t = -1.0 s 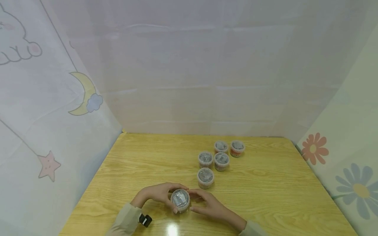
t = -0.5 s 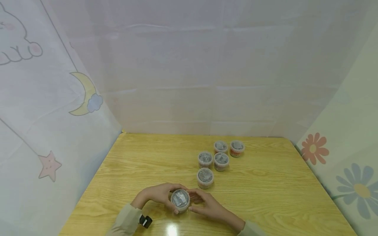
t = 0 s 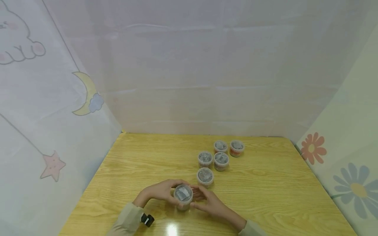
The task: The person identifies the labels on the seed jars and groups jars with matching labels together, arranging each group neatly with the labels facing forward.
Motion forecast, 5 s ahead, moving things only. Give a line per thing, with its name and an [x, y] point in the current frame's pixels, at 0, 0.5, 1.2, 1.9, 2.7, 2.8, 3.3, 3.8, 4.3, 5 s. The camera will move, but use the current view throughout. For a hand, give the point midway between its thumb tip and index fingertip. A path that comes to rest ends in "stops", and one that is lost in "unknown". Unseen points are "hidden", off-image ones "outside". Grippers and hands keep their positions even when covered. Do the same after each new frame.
small plastic seed jar with red label: [183, 196] [187, 191] [190, 188] [194, 183] [197, 180] [197, 180] [198, 179] [198, 178] [199, 175] [200, 174]
left hand: [190, 197] [193, 191] [197, 187] [200, 182] [203, 172] [203, 172] [203, 173] [202, 172] [201, 169] [201, 169]
right hand: [194, 197] [196, 192] [199, 189] [203, 185] [205, 176] [206, 176] [207, 174] [208, 173] stops

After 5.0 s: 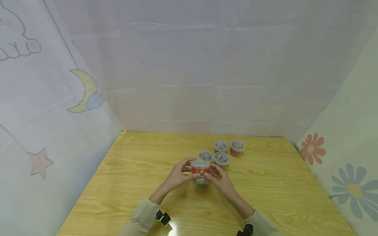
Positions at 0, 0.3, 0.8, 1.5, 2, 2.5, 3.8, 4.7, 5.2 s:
small plastic seed jar with red label: [200, 172] [199, 172] [197, 171] [195, 170] [192, 170] [191, 170] [187, 172] stops
left hand: [202, 167] [200, 166] [197, 166] [194, 165] [192, 165] [191, 167] [186, 170] stops
right hand: [210, 171] [210, 170] [210, 170] [206, 170] [204, 169] [202, 168] [196, 172] stops

